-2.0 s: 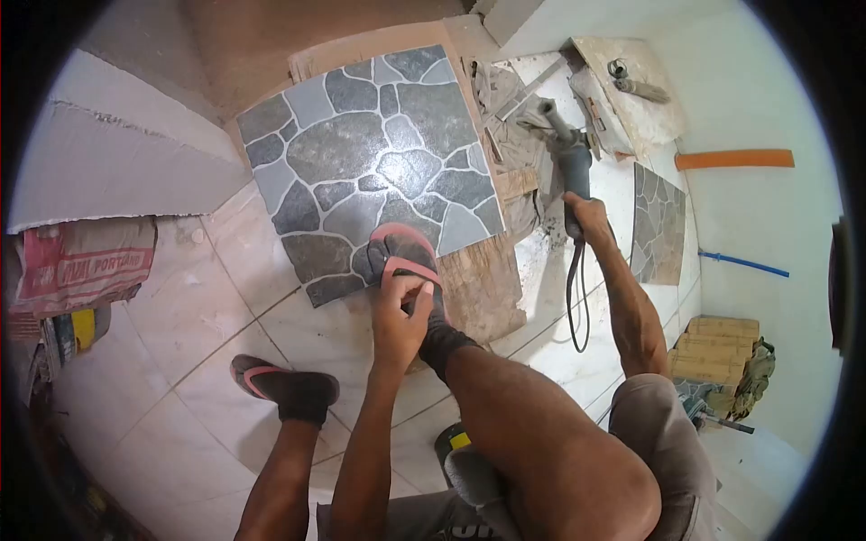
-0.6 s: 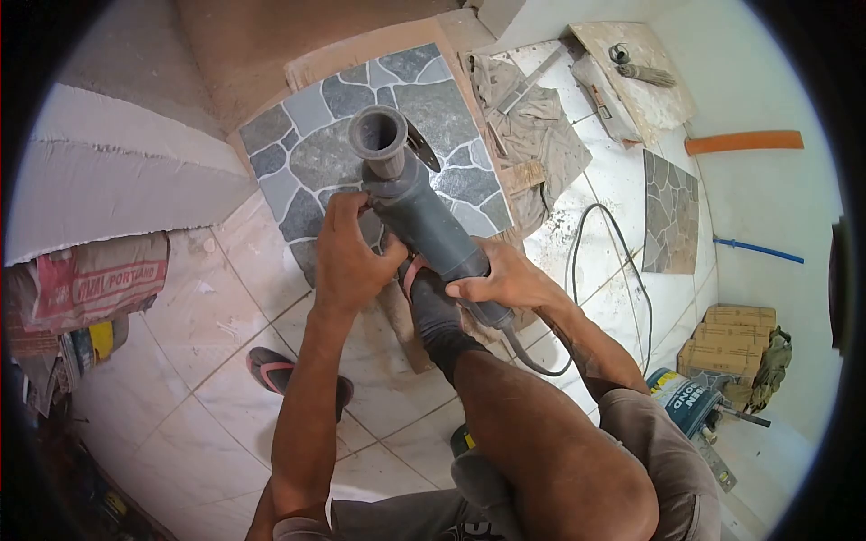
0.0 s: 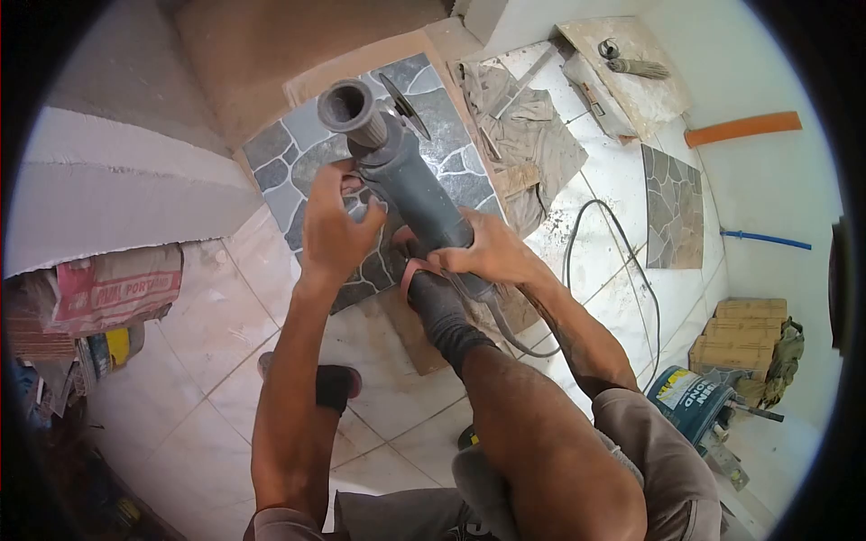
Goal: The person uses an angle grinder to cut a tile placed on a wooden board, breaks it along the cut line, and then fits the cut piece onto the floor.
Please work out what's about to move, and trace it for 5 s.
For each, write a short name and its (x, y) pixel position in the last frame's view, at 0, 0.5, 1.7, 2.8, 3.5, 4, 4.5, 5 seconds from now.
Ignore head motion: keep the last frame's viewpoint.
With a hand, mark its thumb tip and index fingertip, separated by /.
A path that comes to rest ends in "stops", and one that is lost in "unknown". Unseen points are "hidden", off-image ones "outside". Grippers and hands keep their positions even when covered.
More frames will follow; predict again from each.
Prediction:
gray corded angle grinder: (410, 187) (401, 110) (409, 74) (409, 73) (411, 73) (412, 78) (416, 84) (418, 91)
left hand: (375, 201)/(353, 170) (429, 109)/(422, 122) (435, 75)/(416, 90) (433, 77)/(410, 93) (437, 79)/(413, 94) (436, 85)/(411, 99) (440, 91)/(416, 104) (443, 99)/(415, 112)
right hand: (436, 260)/(435, 234) (412, 175)/(431, 160) (408, 119)/(439, 123) (411, 123)/(439, 120) (411, 124)/(440, 121) (415, 131)/(441, 127) (418, 138)/(444, 132) (420, 145)/(448, 138)

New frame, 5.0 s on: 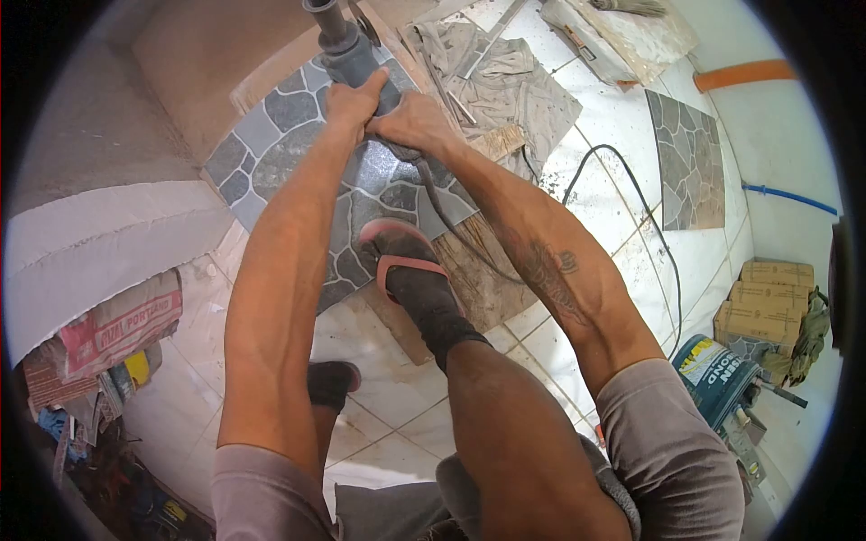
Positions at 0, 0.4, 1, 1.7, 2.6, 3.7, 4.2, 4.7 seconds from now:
gray corded angle grinder: (357, 69) (362, 76) (367, 84) (375, 94) (384, 109) (399, 129) (404, 137) (408, 145)
left hand: (387, 71)/(365, 90) (387, 77)/(367, 95) (393, 87)/(369, 107) (405, 97)/(385, 116) (408, 115)/(387, 133) (432, 135)/(396, 152) (437, 145)/(397, 161) (430, 153)/(410, 169)
right hand: (365, 130)/(405, 112) (369, 137)/(411, 120) (377, 145)/(417, 125) (385, 158)/(424, 137) (397, 175)/(434, 151) (410, 196)/(450, 170) (417, 206)/(455, 179) (423, 217)/(460, 189)

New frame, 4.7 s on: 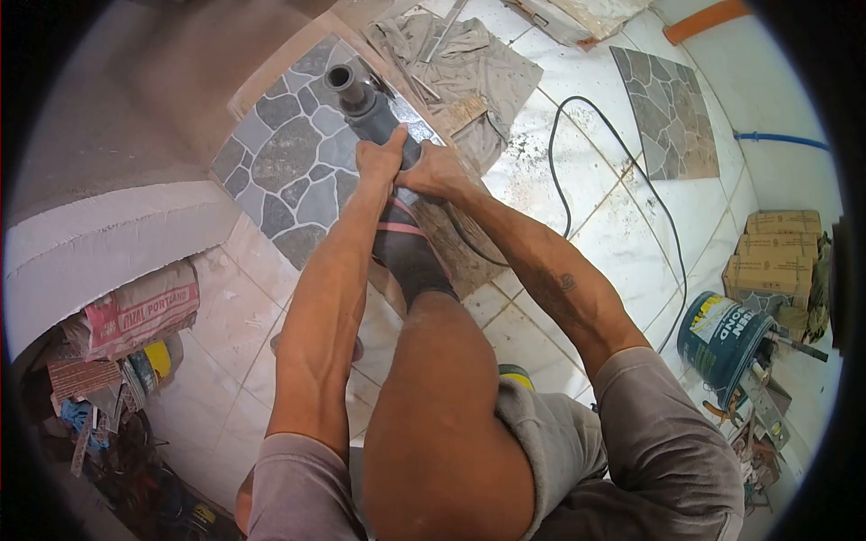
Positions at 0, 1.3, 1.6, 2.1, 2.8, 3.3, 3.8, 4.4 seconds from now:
gray corded angle grinder: (376, 124) (373, 138) (371, 147) (374, 134) (375, 122) (374, 122) (374, 120) (381, 128)
left hand: (398, 129)/(385, 146) (350, 154)/(325, 124) (347, 163)/(324, 141) (405, 136)/(395, 145) (404, 127)/(389, 141) (403, 125)/(388, 140) (402, 124)/(387, 139) (410, 132)/(394, 148)
right hand: (392, 181)/(429, 156) (385, 206)/(428, 160) (385, 212)/(429, 169) (394, 194)/(429, 166) (395, 178)/(428, 152) (393, 179)/(426, 155) (393, 179)/(426, 153) (399, 186)/(433, 159)

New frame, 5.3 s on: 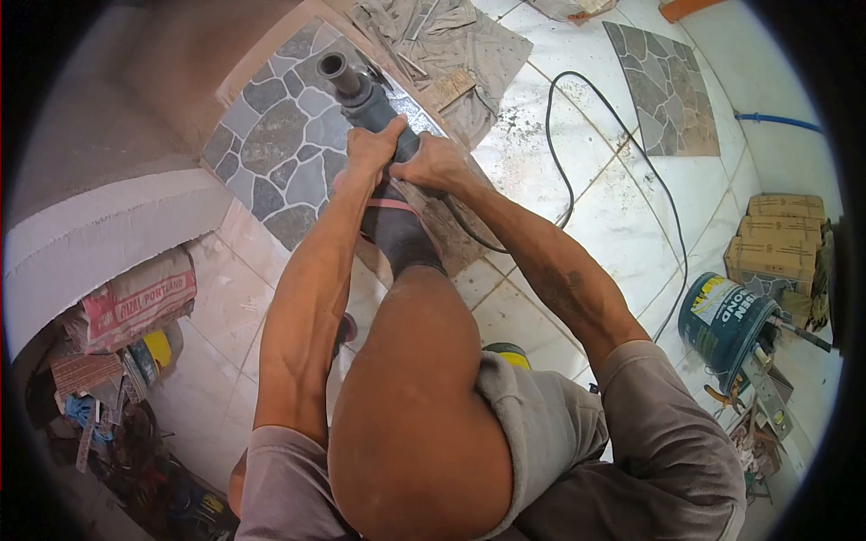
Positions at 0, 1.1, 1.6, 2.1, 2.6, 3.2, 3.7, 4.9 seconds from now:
gray corded angle grinder: (374, 115) (387, 128) (394, 136) (398, 143) (403, 148) (410, 157) (416, 162) (433, 179)
left hand: (402, 118)/(388, 132) (419, 135)/(400, 147) (418, 143)/(405, 155) (427, 146)/(411, 159) (433, 155)/(412, 170) (444, 164)/(427, 179) (448, 168)/(432, 182) (465, 190)/(454, 198)
right hand: (394, 173)/(428, 146) (408, 187)/(437, 163) (417, 198)/(440, 171) (420, 203)/(444, 175) (426, 209)/(451, 181) (435, 221)/(457, 190) (440, 225)/(463, 195) (449, 244)/(478, 216)

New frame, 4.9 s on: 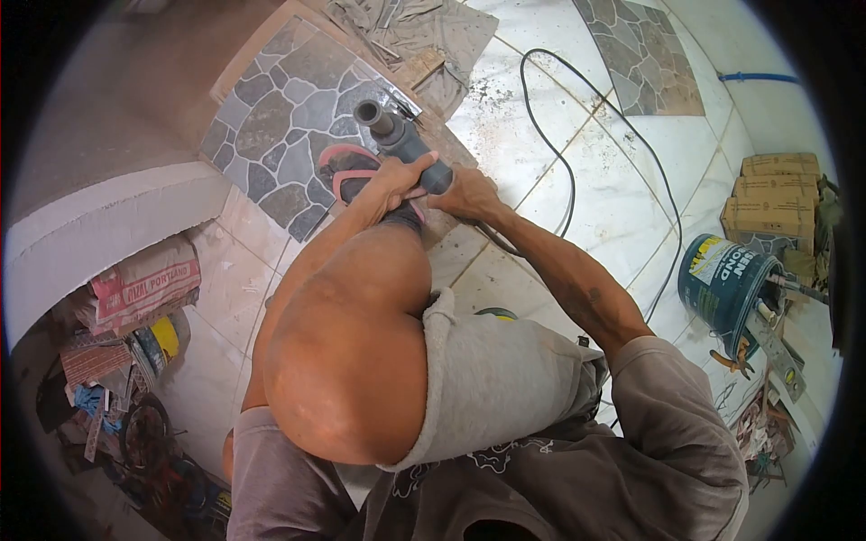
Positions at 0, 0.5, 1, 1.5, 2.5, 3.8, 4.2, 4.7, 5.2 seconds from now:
gray corded angle grinder: (406, 146) (415, 156) (393, 137) (304, 97) (279, 37) (277, 36) (278, 36) (282, 39) (286, 44)
left hand: (435, 153)/(429, 164) (443, 168)/(439, 181) (415, 150)/(412, 161) (306, 110)/(303, 120) (297, 30)/(298, 46) (298, 30)/(297, 47) (298, 31)/(297, 50) (304, 34)/(302, 52) (307, 35)/(307, 56)
right hand: (424, 204)/(453, 179) (441, 216)/(462, 197) (419, 190)/(439, 167) (321, 140)/(347, 119) (294, 72)/(322, 56) (292, 72)/(323, 58) (292, 73)/(321, 57) (297, 75)/(328, 63) (301, 80)/(333, 65)

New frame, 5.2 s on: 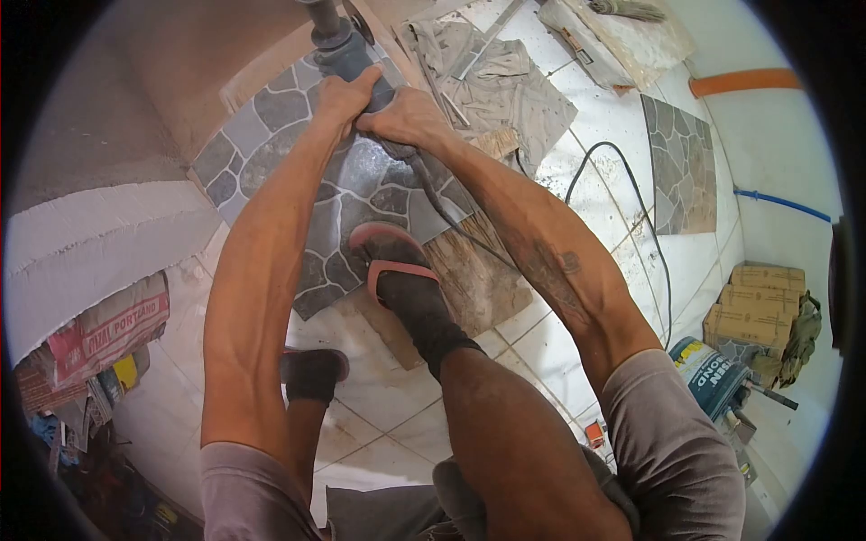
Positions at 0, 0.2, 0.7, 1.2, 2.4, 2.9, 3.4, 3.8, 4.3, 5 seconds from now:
gray corded angle grinder: (349, 64) (350, 64) (355, 74) (363, 86) (378, 107) (384, 117) (388, 124) (396, 141) (401, 143) (408, 158)
right hand: (360, 127)/(397, 114) (361, 128)/(399, 114) (368, 139)/(406, 125) (376, 152)/(415, 134) (387, 175)/(431, 152) (395, 186)/(436, 161) (402, 195)/(441, 171) (411, 213)/(448, 184) (416, 216)/(451, 187) (425, 233)/(457, 205)

